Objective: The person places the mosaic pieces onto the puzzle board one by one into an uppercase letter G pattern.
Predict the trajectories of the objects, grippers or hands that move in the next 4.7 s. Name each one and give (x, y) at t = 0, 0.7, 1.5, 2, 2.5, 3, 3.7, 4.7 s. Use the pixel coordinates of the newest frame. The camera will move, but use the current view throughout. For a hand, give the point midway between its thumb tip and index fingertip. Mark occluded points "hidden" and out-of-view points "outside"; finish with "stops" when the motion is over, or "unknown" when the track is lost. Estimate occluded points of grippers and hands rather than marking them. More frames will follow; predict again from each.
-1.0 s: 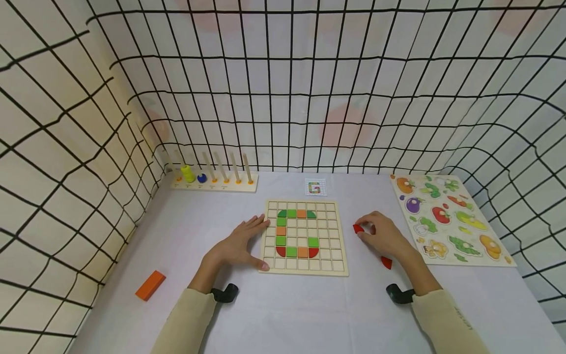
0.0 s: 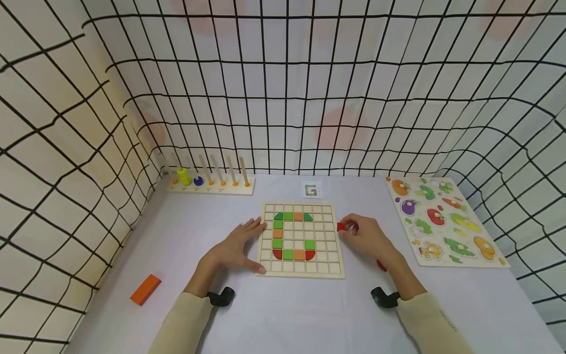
red quarter-circle mosaic piece: (341, 227) (314, 233) (308, 234) stops
red quarter-circle mosaic piece: (381, 265) (381, 265) (381, 265) (381, 265) (381, 265) (381, 265) (379, 263) (364, 251)
right hand: (344, 229) (316, 234) (311, 235) (312, 235) (334, 234) (371, 246) (380, 259) (370, 252)

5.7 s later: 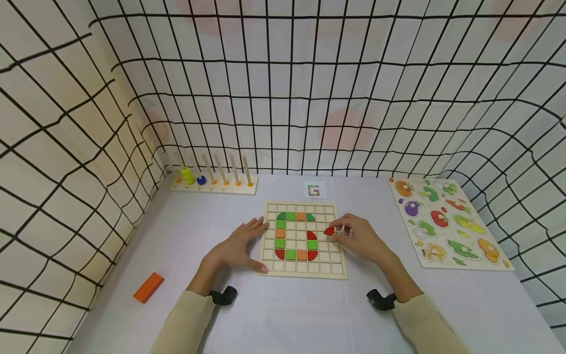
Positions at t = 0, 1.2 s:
red quarter-circle mosaic piece: (329, 231) (302, 235)
right hand: (334, 232) (306, 235)

